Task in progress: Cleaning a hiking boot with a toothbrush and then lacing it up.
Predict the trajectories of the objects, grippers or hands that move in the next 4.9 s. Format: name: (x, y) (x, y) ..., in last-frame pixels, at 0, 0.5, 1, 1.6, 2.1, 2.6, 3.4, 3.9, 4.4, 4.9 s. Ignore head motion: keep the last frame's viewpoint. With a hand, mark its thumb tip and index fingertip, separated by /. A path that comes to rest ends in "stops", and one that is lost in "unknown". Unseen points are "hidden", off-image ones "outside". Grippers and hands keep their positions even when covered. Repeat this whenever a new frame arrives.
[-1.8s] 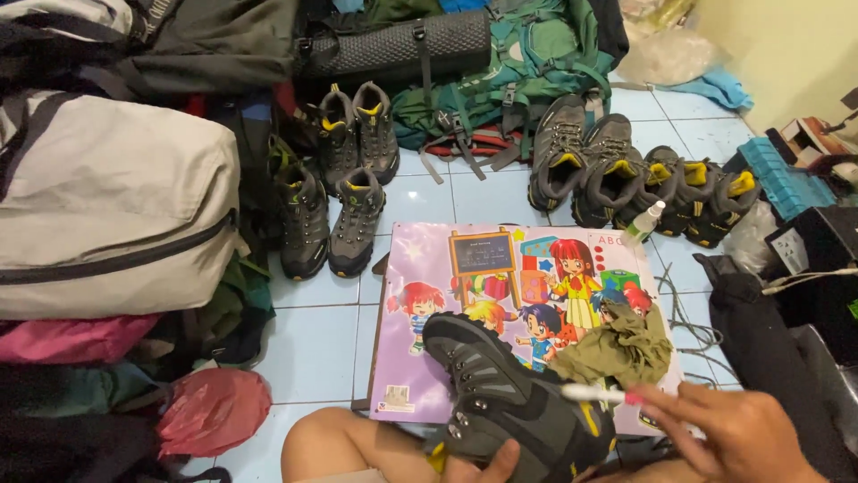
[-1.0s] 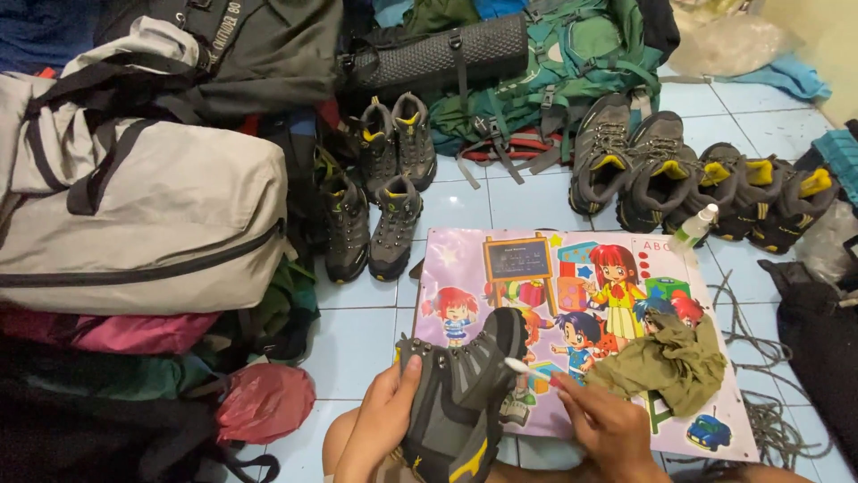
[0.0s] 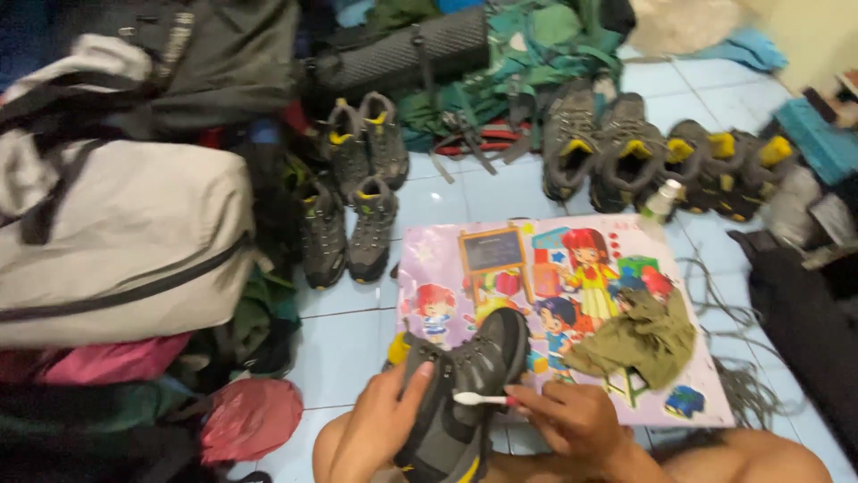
grey and yellow hiking boot: (456, 397) (453, 390) (438, 381) (460, 393) (460, 393) (467, 396) (470, 392) (474, 393) (482, 391) (490, 387)
white and pink toothbrush: (507, 400) (527, 407) (500, 406) (501, 427) (482, 455) (504, 448) (539, 381) (536, 380) (497, 472) (503, 470)
left hand: (426, 368)/(429, 367) (417, 351)/(428, 368) (396, 344)/(406, 374) (430, 341)/(419, 372) (434, 342)/(420, 376) (443, 346)/(434, 373) (448, 353)/(443, 362) (460, 366)/(447, 371) (464, 378)/(448, 383) (469, 382)/(460, 378)
right hand: (546, 403)/(516, 386) (545, 415)/(535, 396) (528, 420)/(507, 406) (525, 425)/(505, 411) (499, 450)/(482, 437) (522, 445)/(507, 429) (558, 389)/(558, 384) (550, 391)/(538, 372) (518, 468)/(505, 448) (527, 461)/(516, 444)

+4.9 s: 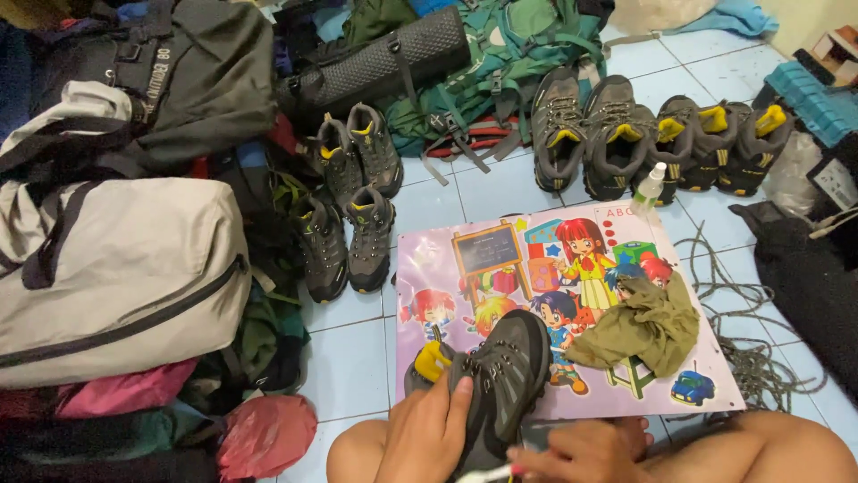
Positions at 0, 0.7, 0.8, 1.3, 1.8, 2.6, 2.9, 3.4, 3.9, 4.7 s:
grey and yellow hiking boot: (488, 388) (493, 390) (498, 392) (503, 398) (489, 343) (442, 309) (449, 309) (466, 309) (490, 309) (519, 382)
white and pink toothbrush: (511, 470) (559, 378) (555, 398) (572, 395) (693, 318) (638, 237) (655, 251) stops
grey shoelace: hidden hidden hidden hidden hidden hidden hidden (752, 326) (743, 321) (703, 376)
left hand: (465, 385)/(459, 382) (522, 453)/(474, 398) (524, 462)/(483, 398) (528, 465)/(498, 417) (486, 404)/(474, 389) (390, 315)/(388, 296) unknown
right hand: (532, 459)/(518, 443) (572, 401)/(562, 379) (576, 407)/(564, 386) (589, 406)/(580, 383) (699, 352)/(696, 320) (645, 248)/(649, 235) (773, 275)/(762, 269) (759, 322)/(748, 311) (780, 333)/(765, 318) (612, 409)/(613, 403)

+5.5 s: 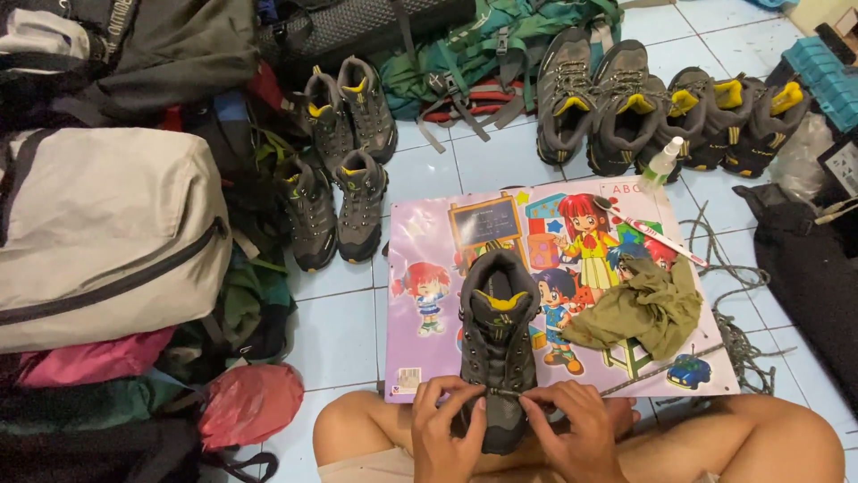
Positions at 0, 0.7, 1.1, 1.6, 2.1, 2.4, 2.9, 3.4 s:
grey shoelace: (657, 373) (649, 367) (649, 367) (649, 363) (652, 362) (579, 399) (535, 390) (537, 392)
left hand: (477, 398)/(481, 387) (478, 400)/(484, 388) (476, 399)/(483, 388) (481, 395)/(484, 384) (463, 393)/(459, 392) (347, 394)/(352, 390) (296, 403)/(290, 386) (462, 410)/(459, 409)
right hand: (525, 400)/(527, 401) (522, 402)/(524, 401) (516, 399)/(518, 399) (510, 397)/(511, 396) (515, 401)/(518, 398) (556, 405)/(560, 400) (567, 414)/(567, 406) (564, 418)/(563, 407)

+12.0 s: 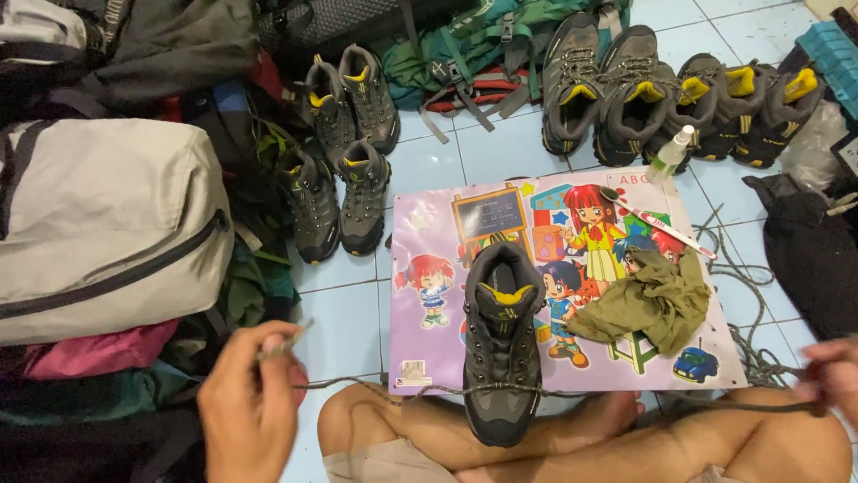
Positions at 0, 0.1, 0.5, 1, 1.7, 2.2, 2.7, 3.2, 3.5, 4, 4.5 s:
left hand: (281, 347)/(302, 333) (327, 360)/(349, 345) (456, 379)/(463, 375) (479, 384)/(473, 386) (472, 389)/(476, 385) (477, 388)/(474, 384) (472, 391)/(476, 387) (471, 387)/(476, 391) (472, 384)/(474, 389) (476, 383)/(475, 384) (483, 380)/(475, 369)
right hand: (820, 372)/(806, 349) (758, 373)/(738, 353) (573, 388)/(566, 386) (549, 400)/(543, 401) (536, 404)/(537, 397) (536, 398)/(538, 403) (533, 397)/(533, 406) (532, 396)/(533, 406) (533, 394)/(532, 404) (530, 392)/(531, 395) (529, 391)/(535, 393)

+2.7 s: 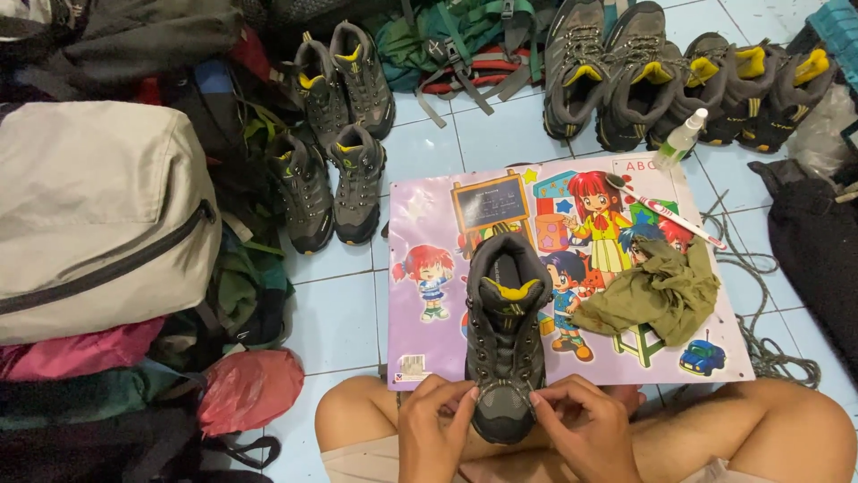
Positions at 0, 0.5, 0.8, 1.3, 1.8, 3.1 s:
grey shoelace: (505, 382) (505, 381) (506, 381) (505, 382) (507, 382) (511, 362)
left hand: (473, 392)/(476, 387) (472, 387)/(477, 391) (473, 384)/(475, 389) (477, 383)/(476, 383) (484, 380)/(476, 369) (497, 357)/(496, 356)
right hand: (535, 397)/(536, 406) (535, 396)/(536, 406) (536, 394)/(535, 404) (533, 392)/(533, 395) (532, 391)/(538, 392) (525, 359)/(526, 358)

